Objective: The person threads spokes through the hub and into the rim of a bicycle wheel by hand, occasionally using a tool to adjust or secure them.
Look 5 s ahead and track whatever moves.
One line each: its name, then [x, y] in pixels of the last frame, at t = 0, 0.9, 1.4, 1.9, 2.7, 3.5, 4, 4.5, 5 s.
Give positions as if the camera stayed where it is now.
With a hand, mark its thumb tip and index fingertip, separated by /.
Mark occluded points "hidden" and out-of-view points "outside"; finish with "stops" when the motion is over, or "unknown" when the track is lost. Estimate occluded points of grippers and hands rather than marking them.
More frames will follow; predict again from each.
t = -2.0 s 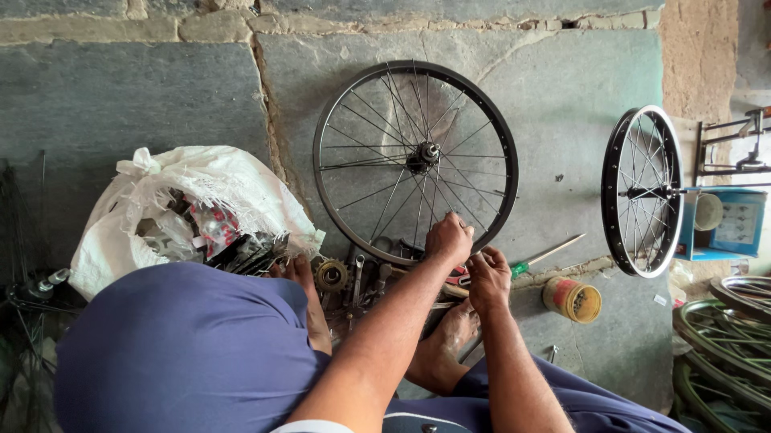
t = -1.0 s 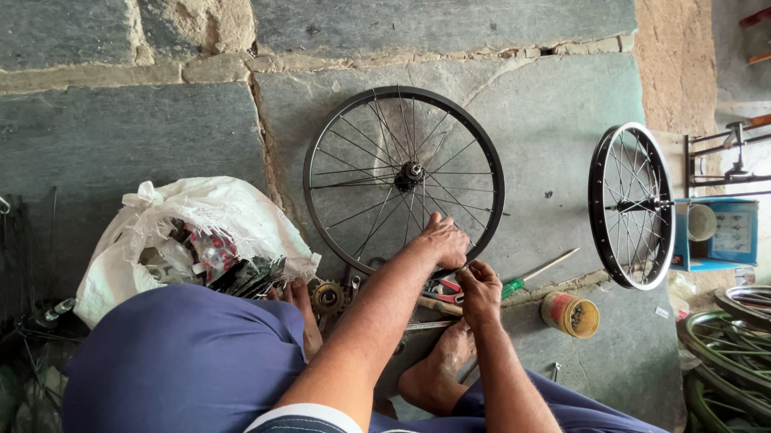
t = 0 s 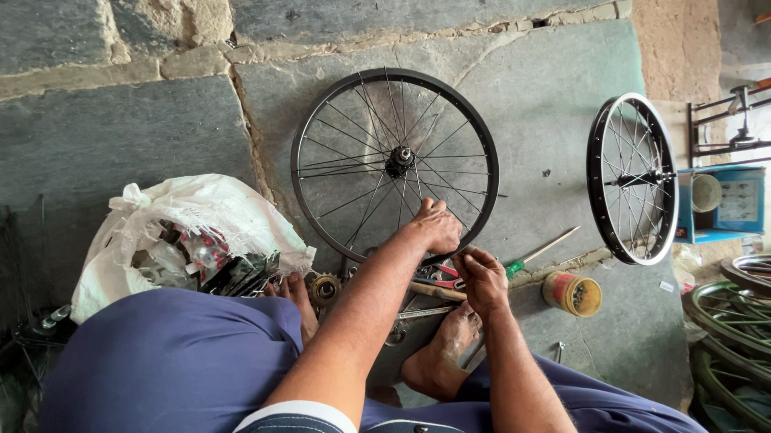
left hand: [443, 239]/[444, 244] [433, 246]/[425, 242] [448, 228]/[438, 219] [450, 230]/[439, 221] [450, 232]/[441, 221] [449, 237]/[457, 226] stops
right hand: [470, 257]/[468, 249] [487, 246]/[486, 242] [463, 257]/[463, 251] [455, 250]/[455, 246] [457, 246]/[462, 241] [453, 247]/[457, 240] stops

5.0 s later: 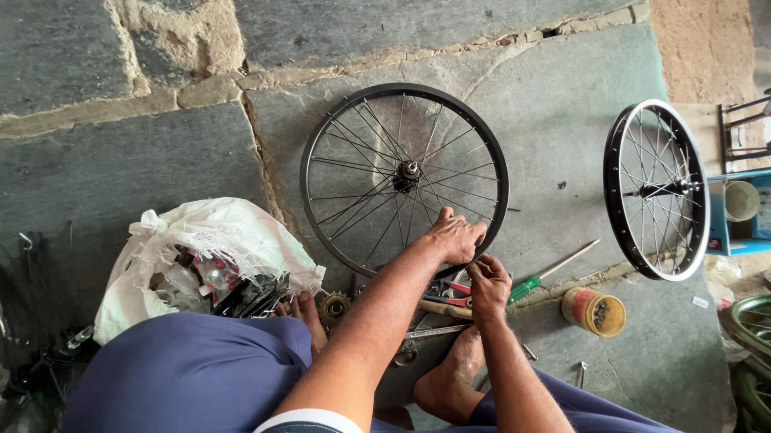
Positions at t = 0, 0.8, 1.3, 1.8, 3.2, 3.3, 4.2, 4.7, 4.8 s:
black-rimmed bicycle wheel: [405, 180] [405, 184] [408, 182] [416, 179] stops
left hand: [466, 252]/[479, 244] [474, 266]/[476, 246] [404, 196]/[391, 170] [400, 193]/[397, 191] [403, 224]/[401, 223] [431, 227]/[429, 239] [451, 231]/[446, 232] [456, 244]/[447, 245] [457, 247]/[448, 246]
right hand: [471, 263]/[475, 255] [472, 263]/[471, 258] [470, 246]/[491, 240] [440, 254]/[442, 250] [439, 260]/[438, 256] [436, 256]/[432, 252] [456, 273]/[454, 272] [489, 265]/[492, 262] [485, 265]/[486, 266]

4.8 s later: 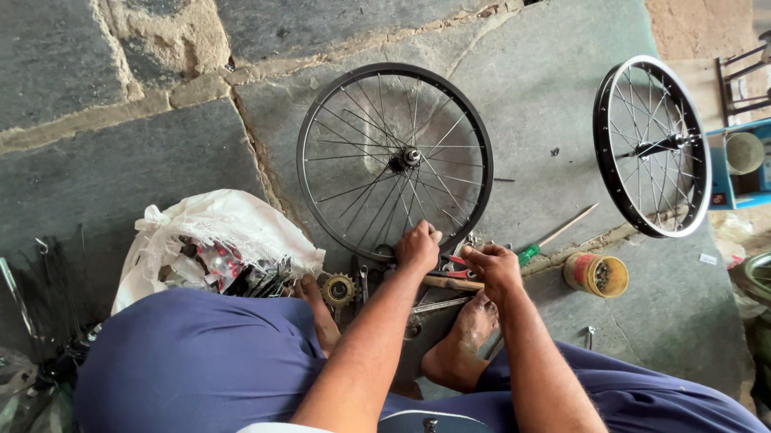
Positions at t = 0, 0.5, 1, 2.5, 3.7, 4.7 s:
left hand: [441, 232]/[432, 232] [447, 227]/[433, 225] stops

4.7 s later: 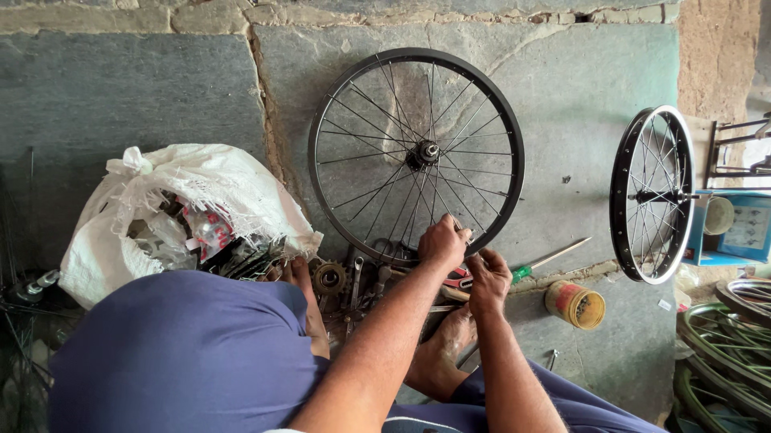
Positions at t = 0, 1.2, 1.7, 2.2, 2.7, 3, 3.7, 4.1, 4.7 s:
left hand: [470, 231]/[454, 227] [462, 244]/[458, 242] [459, 243]/[457, 246] [458, 244]/[458, 245] [458, 245]/[455, 244] [460, 243]/[456, 243] [459, 238]/[458, 238] [462, 237]/[454, 239] [455, 223]/[467, 206]
right hand: [472, 256]/[476, 249] [465, 256]/[467, 252] [466, 255]/[468, 250] [463, 257]/[465, 250] [461, 257]/[465, 250] [463, 257]/[465, 249] [465, 256]/[465, 248] [503, 260]/[505, 259] [496, 257]/[496, 256]

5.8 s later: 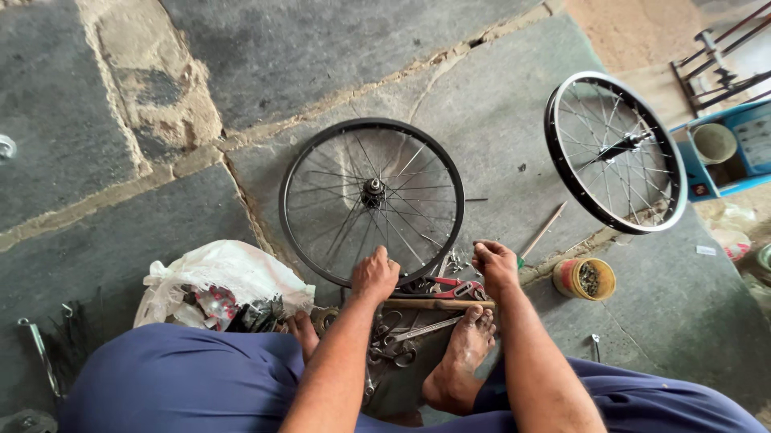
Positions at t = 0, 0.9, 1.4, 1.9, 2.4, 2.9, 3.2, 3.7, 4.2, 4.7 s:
black-rimmed bicycle wheel: [372, 202] [382, 183] [368, 170] [366, 171] [369, 174] [371, 172] [369, 172] [372, 166] [372, 158] [364, 162]
left hand: [391, 259]/[384, 259] [427, 207]/[425, 201] [405, 185]/[403, 177] [401, 183]/[400, 179] [405, 189]/[404, 183] [407, 193]/[405, 181] [409, 189]/[407, 181] [413, 190]/[410, 178] [410, 193]/[404, 179] [407, 191]/[401, 176]
right hand: [478, 244]/[476, 242] [461, 248]/[457, 238] [426, 206]/[424, 192] [421, 201]/[421, 189] [424, 205]/[426, 195] [429, 209]/[426, 190] [429, 209]/[428, 191] [433, 210]/[431, 189] [431, 201]/[435, 191] [428, 206]/[433, 194]

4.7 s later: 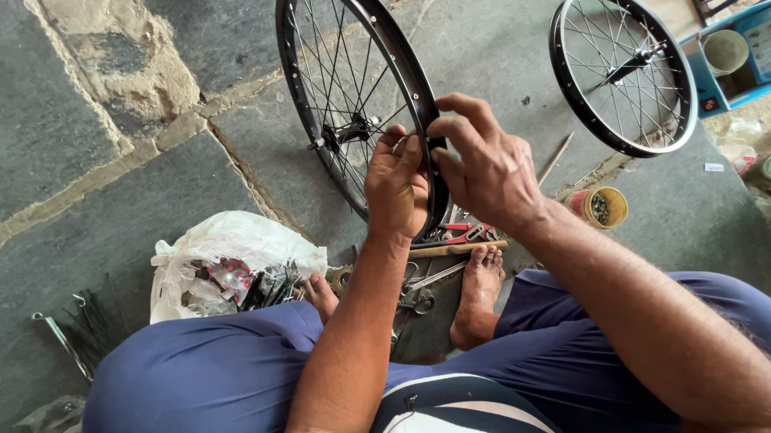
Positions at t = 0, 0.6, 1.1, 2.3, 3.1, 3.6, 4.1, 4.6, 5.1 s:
black-rimmed bicycle wheel: [361, 118] [367, 120] [374, 129] [368, 128] [355, 121] [341, 105] [360, 99] [358, 102] [361, 106]
left hand: [411, 140]/[403, 127] [414, 141]/[408, 130] [426, 143]/[426, 130] [441, 142]/[444, 140] [431, 125]/[440, 136] [359, 158]/[353, 160] [389, 175]/[380, 160] [364, 157]/[365, 149] [366, 162]/[354, 165]
right hand: [436, 151]/[439, 137] [437, 146]/[438, 135] [446, 165]/[452, 96] [462, 168]/[461, 101] [450, 151]/[445, 91] [380, 124]/[399, 40] [409, 109]/[437, 34] [417, 115]/[445, 45] [415, 119]/[449, 49]

